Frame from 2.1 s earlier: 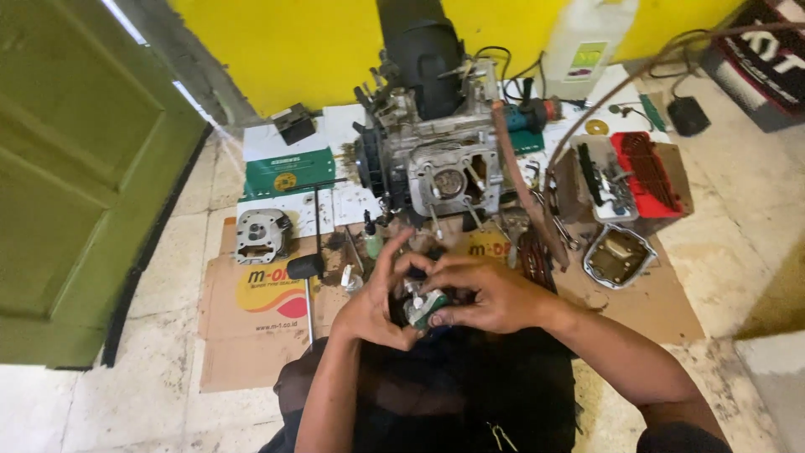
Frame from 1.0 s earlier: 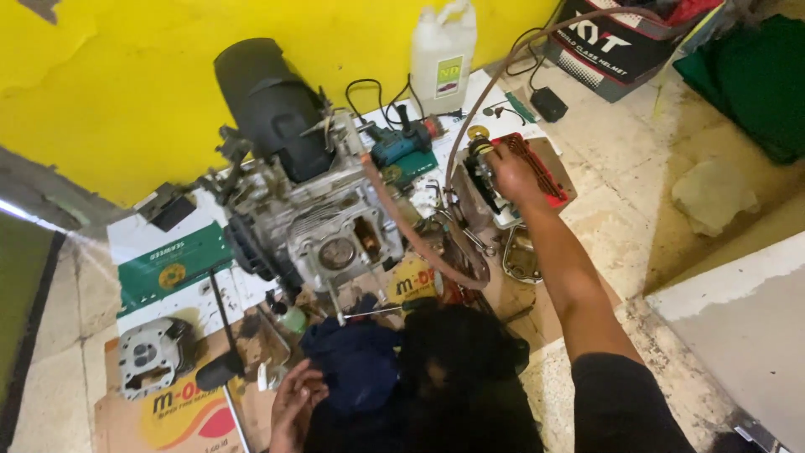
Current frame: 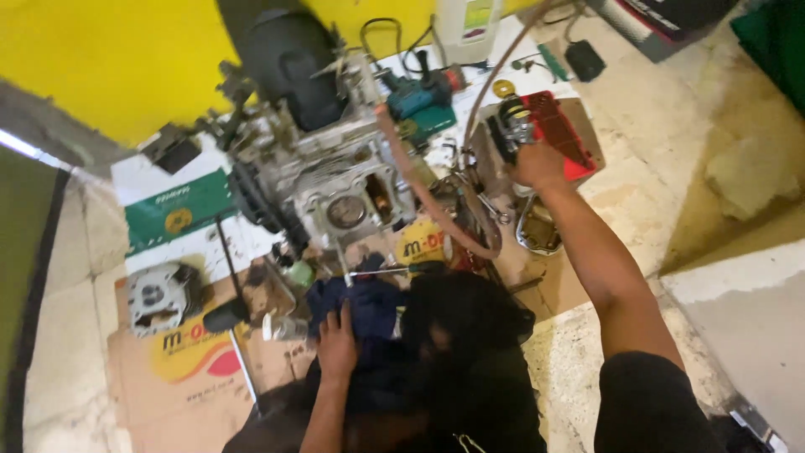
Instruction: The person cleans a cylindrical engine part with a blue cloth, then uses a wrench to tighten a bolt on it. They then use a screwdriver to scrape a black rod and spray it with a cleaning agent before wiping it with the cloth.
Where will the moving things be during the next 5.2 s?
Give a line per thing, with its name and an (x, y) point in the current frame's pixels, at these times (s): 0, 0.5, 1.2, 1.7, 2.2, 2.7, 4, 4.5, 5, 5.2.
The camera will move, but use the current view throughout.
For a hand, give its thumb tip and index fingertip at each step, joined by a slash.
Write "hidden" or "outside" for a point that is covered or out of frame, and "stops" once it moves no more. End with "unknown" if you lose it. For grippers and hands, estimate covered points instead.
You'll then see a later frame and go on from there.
dark blue cloth: (358, 315) (378, 299) (363, 309) stops
long black chain guide rod: (501, 141) (498, 142) (517, 143) (464, 169) (430, 185) (397, 187) (223, 316) (212, 286) (203, 293) (202, 294)
small clear bottle with white cap: (282, 327) (282, 327) (273, 329) (245, 311) (235, 286) (219, 293) hidden hidden hidden hidden
green spray bottle: (297, 269) (297, 269) (297, 269) (297, 269) (297, 269) (297, 269) (321, 318) (263, 321) (259, 315) (266, 312)
left hand: (361, 336)/(345, 301) (381, 310)/(355, 281) (301, 333)/(232, 333) (254, 314)/(244, 316) (232, 282)/(217, 283) (221, 270)/(188, 260) (186, 306)/(217, 276) (174, 281)/(217, 252) (157, 276)/(213, 265) (154, 275)/(207, 259)
right hand: (502, 168)/(526, 162) (501, 166)/(520, 165) (533, 189)/(528, 190) (494, 218)/(487, 215) (469, 237)/(469, 230) (441, 235)/(443, 232) (301, 312)/(300, 284) (202, 293)/(183, 254) (159, 286)/(129, 262) (162, 274)/(134, 250)

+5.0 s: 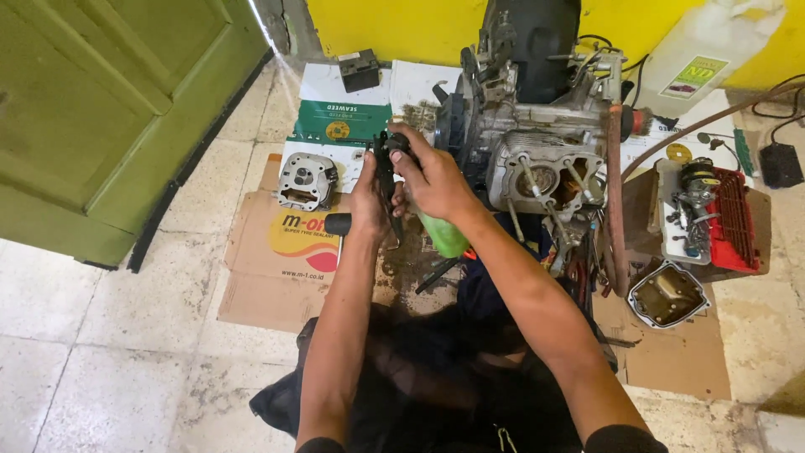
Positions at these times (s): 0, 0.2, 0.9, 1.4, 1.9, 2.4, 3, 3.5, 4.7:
long black chain guide rod: (386, 186) (385, 187) (391, 191) (402, 193) (397, 188) (399, 186) (379, 186) (389, 193) (403, 189)
green spray bottle: (436, 224) (439, 225) (447, 233) (445, 226) (449, 234) (449, 237) (420, 228) (421, 240) (421, 240)
paintbrush with orange-tipped handle: (469, 253) (469, 253) (469, 253) (469, 253) (469, 253) (469, 253) (469, 253) (437, 231) (439, 225)
left hand: (368, 154)/(402, 169) (367, 152)/(401, 162) (368, 164)/(393, 168) (380, 153)/(394, 162) (372, 160)/(390, 157) (378, 160)/(393, 153) (362, 165)/(362, 155) (378, 173)/(378, 160) (387, 158)/(404, 153)
right hand: (398, 158)/(388, 128) (399, 150)/(389, 122) (384, 175)/(377, 151) (388, 160)/(384, 135) (394, 168)/(394, 144) (401, 176)/(401, 152) (414, 206)/(414, 188) (432, 255)/(439, 226) (420, 227)/(422, 213)

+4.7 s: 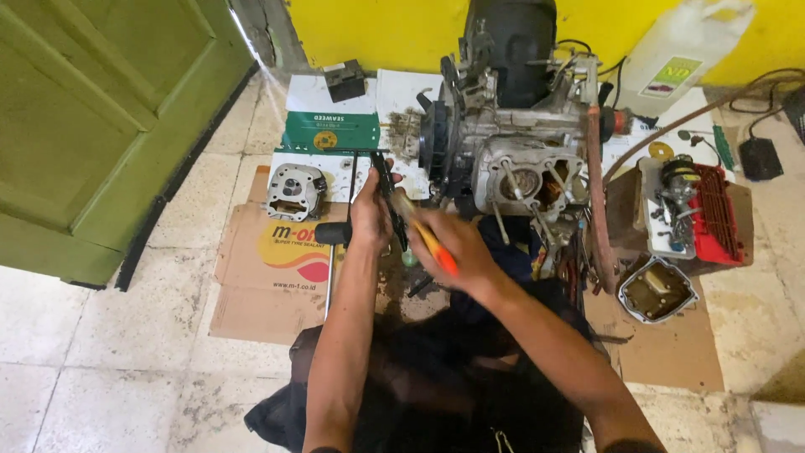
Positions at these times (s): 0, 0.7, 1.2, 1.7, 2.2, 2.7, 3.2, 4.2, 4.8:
long black chain guide rod: (390, 199) (396, 195) (393, 178) (399, 174) (407, 169) (428, 156) (407, 144) (392, 150) (397, 160)
paintbrush with orange-tipped handle: (425, 235) (417, 191) (425, 181) (439, 157) (450, 165) (477, 161) (484, 174) (480, 161) (447, 139)
left hand: (372, 170)/(390, 163) (377, 172)/(390, 168) (373, 142)/(396, 145) (370, 135)/(409, 147) (385, 124)/(416, 133) (404, 104)/(439, 119) (374, 109)/(396, 97) (348, 119)/(379, 105) (368, 127)/(397, 130)
right hand: (408, 237)/(409, 223) (411, 212)/(409, 202) (415, 207)/(412, 187) (416, 182)/(425, 169) (428, 189)/(427, 177) (448, 177)/(452, 162) (463, 202)/(465, 195) (454, 185)/(456, 169) (426, 165)/(435, 160)

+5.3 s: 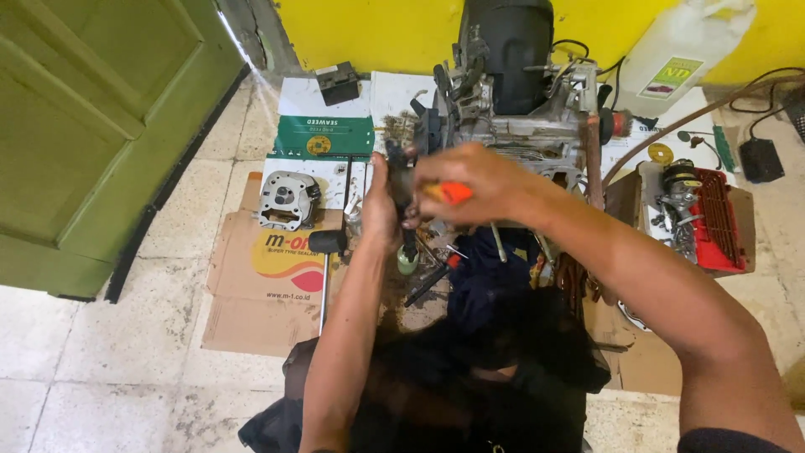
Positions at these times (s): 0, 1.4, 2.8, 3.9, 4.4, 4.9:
long black chain guide rod: (401, 191) (400, 207) (381, 191) (366, 184) (367, 184) (375, 200)
paintbrush with orange-tipped handle: (436, 190) (424, 204) (423, 238) (433, 264) (426, 255) (430, 252)
left hand: (371, 156)/(412, 174) (369, 151)/(396, 147) (350, 150)/(380, 166) (322, 145)/(360, 152) (327, 146)/(358, 155) (360, 150)/(382, 137)
right hand: (423, 207)/(413, 195) (408, 213)/(399, 194) (416, 261)/(396, 236) (420, 276)/(417, 262) (410, 258)/(411, 250) (407, 255)/(410, 254)

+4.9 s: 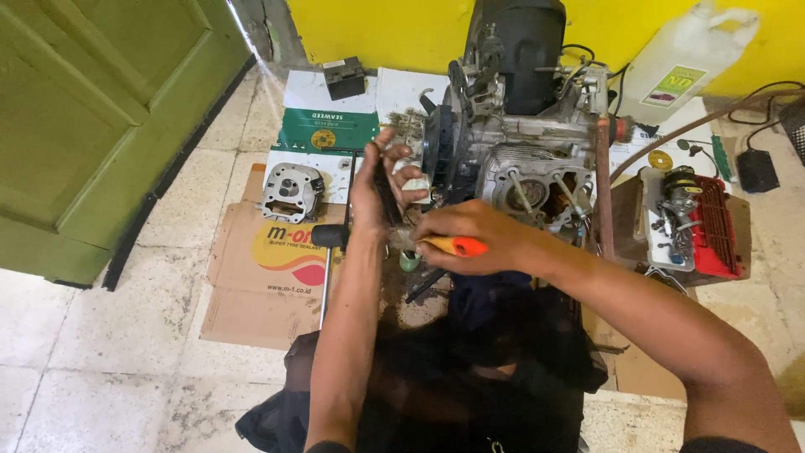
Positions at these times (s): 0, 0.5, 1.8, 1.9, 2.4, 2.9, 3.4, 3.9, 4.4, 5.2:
long black chain guide rod: (385, 193) (397, 204) (404, 218) (398, 209) (388, 204) (373, 195) (374, 192) (408, 216) (397, 223) (399, 206)
paintbrush with orange-tipped handle: (443, 244) (427, 210) (422, 206) (418, 207) (424, 207) (432, 194) (452, 168) (437, 159) (446, 192) (439, 198)
left hand: (372, 142)/(393, 131) (375, 148)/(410, 147) (362, 137)/(395, 154) (353, 144)/(381, 160) (327, 151)/(349, 139) (298, 161)/(315, 145) (274, 173)/(285, 155) (399, 183)/(420, 161) (373, 156)/(417, 146) (363, 155)/(414, 145)
right hand: (419, 247)/(422, 245) (413, 229)/(406, 213) (400, 214)/(407, 209) (397, 209)/(401, 206) (403, 210)/(412, 211) (421, 207)/(422, 200) (433, 186)/(430, 168) (436, 179)/(410, 158) (418, 206)/(414, 200) (416, 215)/(416, 210)

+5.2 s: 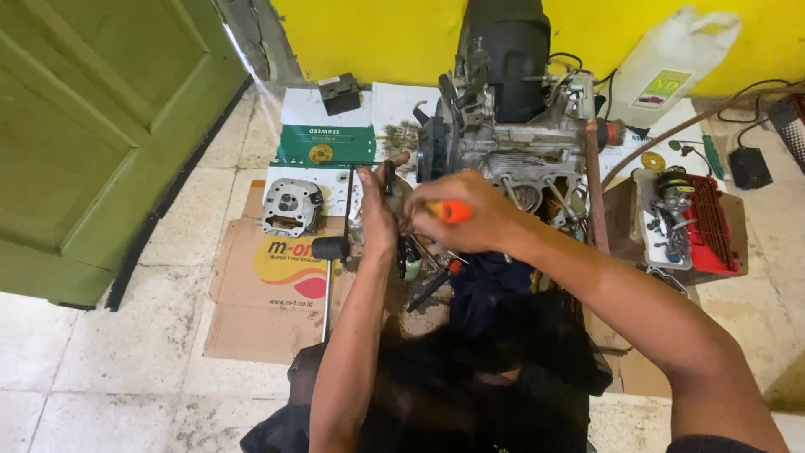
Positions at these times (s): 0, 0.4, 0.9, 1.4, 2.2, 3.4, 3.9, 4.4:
long black chain guide rod: (395, 216) (403, 215) (403, 224) (402, 219) (403, 221) (403, 225) (381, 204) (374, 202)
paintbrush with orange-tipped handle: (434, 208) (436, 195) (442, 176) (437, 177) (433, 206) (422, 215) (434, 236) (452, 245)
left hand: (358, 169)/(408, 157) (388, 167)/(416, 173) (387, 171)/(403, 175) (379, 167)/(418, 186) (376, 156)/(399, 165) (372, 168)/(416, 158) (338, 159)/(363, 170) (333, 163)/(350, 157)
right hand: (412, 225)/(411, 220) (411, 202)/(410, 200) (413, 172)/(407, 169) (413, 186)/(410, 180) (413, 214)/(409, 210) (402, 218)/(409, 210) (415, 255)/(426, 237) (424, 248)/(436, 237)

